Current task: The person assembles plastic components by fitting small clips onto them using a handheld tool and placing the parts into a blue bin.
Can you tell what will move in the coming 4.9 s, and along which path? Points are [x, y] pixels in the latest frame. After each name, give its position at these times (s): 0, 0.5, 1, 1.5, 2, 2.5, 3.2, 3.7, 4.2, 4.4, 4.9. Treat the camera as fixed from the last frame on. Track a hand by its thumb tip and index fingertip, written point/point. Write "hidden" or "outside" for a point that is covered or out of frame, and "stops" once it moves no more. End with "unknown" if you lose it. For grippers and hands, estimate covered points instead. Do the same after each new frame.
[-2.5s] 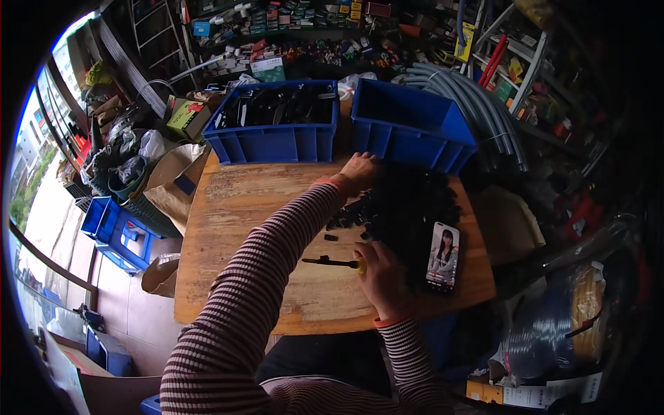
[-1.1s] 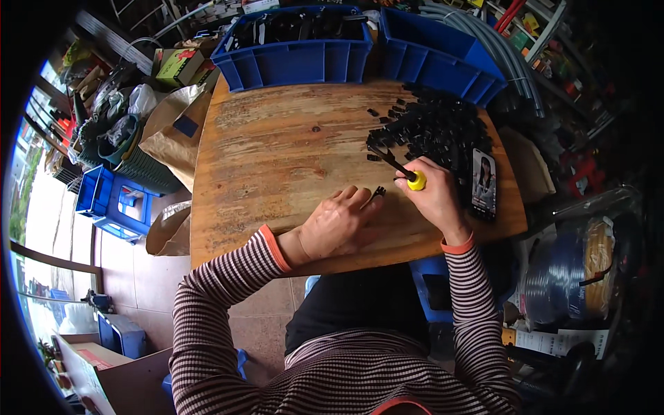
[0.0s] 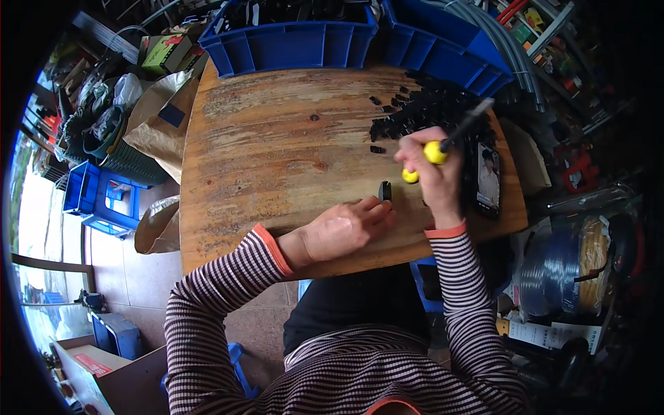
yellow-handled screwdriver tool: [441, 147] [423, 191] [418, 182] [449, 176] [411, 184] [460, 158] [426, 187] [417, 189] [411, 191] [406, 185] [415, 171]
long black plastic component: [385, 193] [377, 116] hidden hidden hidden hidden hidden hidden hidden hidden hidden
long black plastic component: hidden hidden hidden [378, 159] [388, 189] [388, 192] [389, 190] [344, 118] [347, 146] [348, 158] [350, 189]
long black plastic component: hidden hidden hidden hidden hidden hidden hidden hidden hidden [380, 81] [353, 159]
left hand: [367, 230]/[395, 213] [380, 127]/[384, 114] [390, 107]/[394, 98] [373, 156]/[377, 147] [370, 219]/[395, 202] [374, 228]/[397, 208] [383, 233]/[400, 224] [352, 135]/[361, 114] [404, 96]/[407, 86] [378, 89]/[381, 76] [351, 167]/[364, 163]
right hand: [406, 145]/[404, 145] [428, 192]/[426, 184] [420, 185]/[423, 179] [428, 178]/[435, 172] [405, 182]/[407, 175] [413, 164]/[414, 161] [425, 190]/[428, 181] [418, 192]/[422, 186] [417, 195]/[415, 186] [414, 190]/[412, 178] [412, 183]/[415, 170]

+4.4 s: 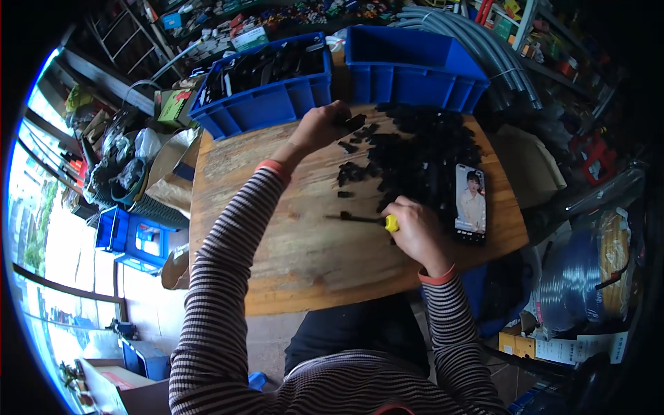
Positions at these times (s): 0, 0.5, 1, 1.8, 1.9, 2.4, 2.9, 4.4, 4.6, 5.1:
yellow-handled screwdriver tool: [385, 221] [394, 206] [397, 204] [369, 223] [400, 180] [387, 202] [362, 219] [375, 219] [367, 221] [368, 233]
long black plastic component: [323, 204] [327, 231] [327, 231] hidden hidden hidden hidden hidden hidden hidden
long black plastic component: [352, 123] [326, 204] [355, 217] [354, 228] [355, 226] hidden hidden hidden hidden hidden
left hand: [351, 132]/[352, 118] [325, 212]/[336, 207] [343, 249]/[358, 230] [347, 265]/[360, 253] [348, 266]/[361, 253] [332, 221]/[342, 210] [241, 47]/[229, 40] [334, 263]/[346, 244] [335, 266]/[353, 247] [352, 266]/[364, 250]
right hand: [394, 225]/[390, 214] [393, 218]/[395, 205] [380, 212]/[385, 202] [360, 218]/[361, 215] [354, 198]/[357, 196] [386, 203]/[382, 192] [380, 213]/[374, 203] [368, 221]/[367, 213] [366, 221]/[361, 214] [374, 225]/[367, 219]

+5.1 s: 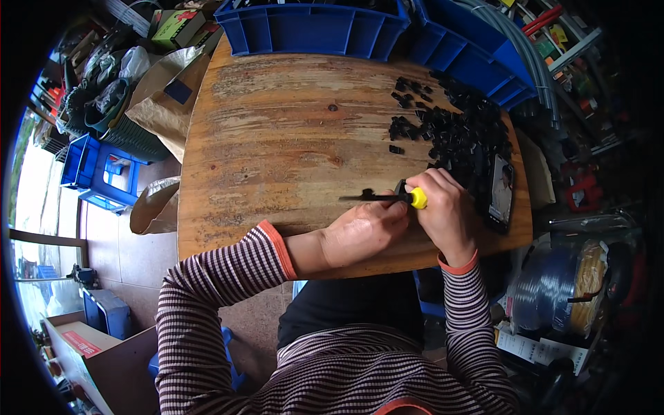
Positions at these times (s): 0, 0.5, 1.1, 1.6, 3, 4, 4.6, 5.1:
yellow-handled screwdriver tool: [411, 198] [407, 199] [491, 163] [434, 214] [455, 211] [427, 193] [442, 144] [440, 207]
long black plastic component: [399, 192] [403, 192] [403, 195] [393, 142] hidden hidden hidden hidden
long black plastic component: hidden hidden hidden hidden [378, 179] [404, 190] [405, 195] [391, 183]
left hand: [386, 231]/[404, 216] [385, 241]/[409, 219] [382, 238]/[412, 217] [397, 150]/[404, 135] [361, 213]/[392, 194] [386, 237]/[408, 216] [384, 238]/[407, 217] [380, 182]/[404, 168]
right hand: [417, 191]/[416, 184] [419, 196]/[414, 186] [456, 152]/[457, 157] [438, 215]/[436, 203] [443, 211]/[455, 207] [417, 188]/[421, 182] [413, 143]/[413, 141] [446, 203]/[445, 193]

